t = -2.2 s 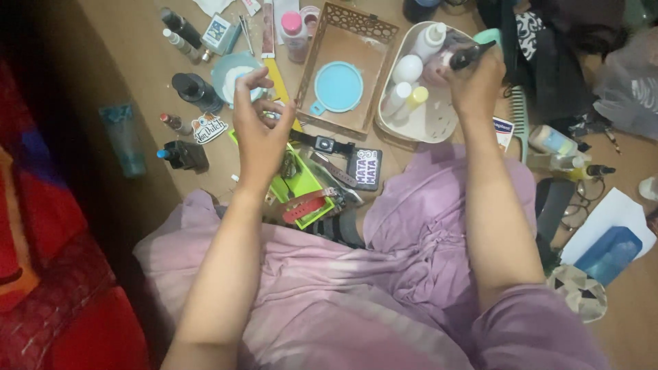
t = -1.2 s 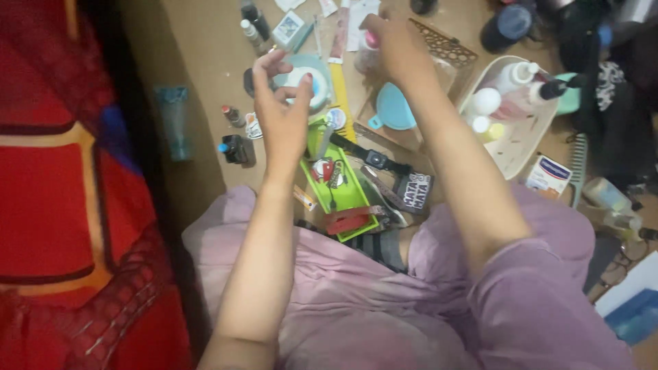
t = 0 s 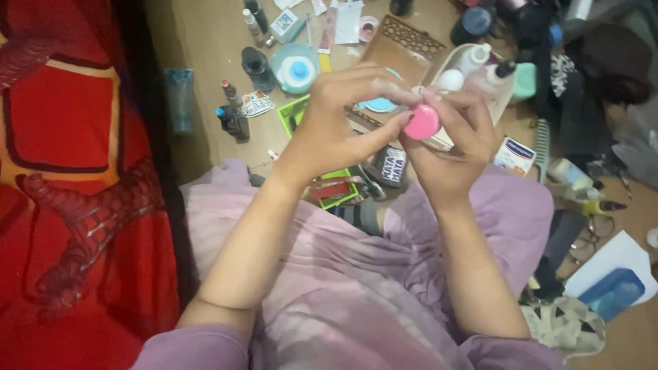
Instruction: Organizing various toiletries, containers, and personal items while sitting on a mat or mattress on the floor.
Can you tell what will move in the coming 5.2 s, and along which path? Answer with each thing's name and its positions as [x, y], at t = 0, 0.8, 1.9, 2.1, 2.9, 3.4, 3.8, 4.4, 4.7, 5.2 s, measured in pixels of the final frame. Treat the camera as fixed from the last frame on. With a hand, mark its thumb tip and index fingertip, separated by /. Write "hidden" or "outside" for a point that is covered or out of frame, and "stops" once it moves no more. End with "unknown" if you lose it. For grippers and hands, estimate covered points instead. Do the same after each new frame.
white powder bottle with pink cap: [422, 125] [482, 226] [476, 209] [473, 204] [449, 222] [450, 218] [455, 225] [448, 218] [446, 217] [417, 196]
left hand: [404, 120]/[412, 101] [465, 218]/[456, 202] [472, 194]/[475, 192] [465, 187]/[463, 177] [419, 174]/[417, 171] [431, 173]/[432, 173] [440, 181]/[435, 179] [435, 183]/[436, 169] [430, 180]/[432, 180] [392, 145]/[392, 147]
right hand: [403, 125]/[426, 92] [451, 206]/[476, 181] [477, 218]/[483, 158] [463, 209]/[480, 155] [472, 208]/[451, 146] [425, 224]/[455, 146] [442, 239]/[450, 151] [415, 221]/[457, 168] [416, 217]/[455, 167] [401, 204]/[406, 177]

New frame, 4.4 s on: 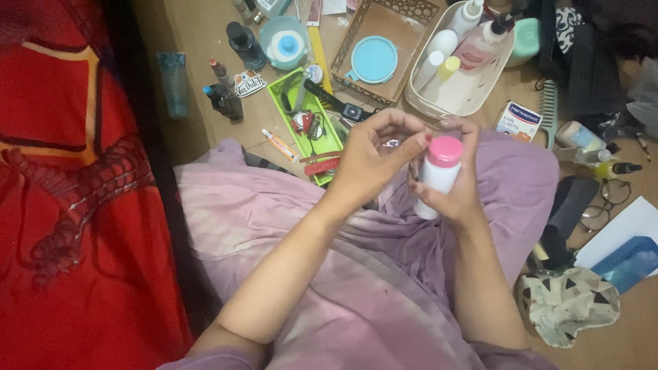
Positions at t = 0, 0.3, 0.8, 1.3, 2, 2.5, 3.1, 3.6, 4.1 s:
white powder bottle with pink cap: [438, 177] [436, 176] [409, 159] [396, 180] [359, 127] [357, 137] [364, 58] [310, 14] [306, 15]
white powder puff with blue knob: [287, 45] [287, 45] [287, 45] [287, 45] [287, 45] [287, 45] [301, 48] hidden hidden
left hand: [423, 140]/[424, 127] [419, 140]/[422, 140] [383, 111]/[384, 113] [271, 75]/[264, 75] [353, 102]/[349, 90] [339, 105]/[343, 100] [298, 53]/[302, 42] unknown
right hand: [406, 185]/[448, 128] [407, 181]/[446, 126] [394, 170]/[399, 143] [386, 190]/[372, 167] [351, 136]/[353, 109] [345, 148]/[351, 128] [357, 82]/[370, 51] [312, 23]/[306, 16] [305, 15]/[306, 7]

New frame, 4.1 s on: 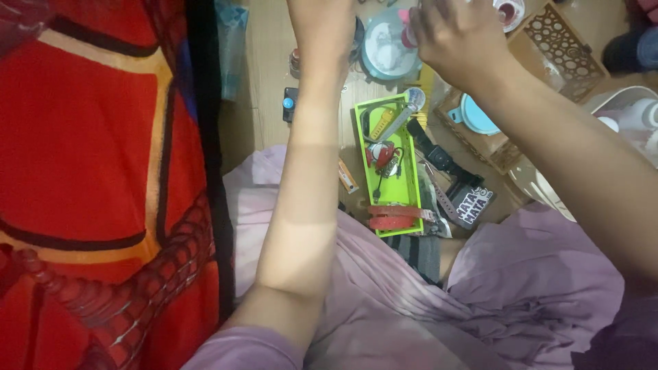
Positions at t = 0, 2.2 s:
white powder bottle with pink cap: [430, 26] [488, 28]
right hand: [429, 26]/[435, 15] [462, 46]/[502, 6]

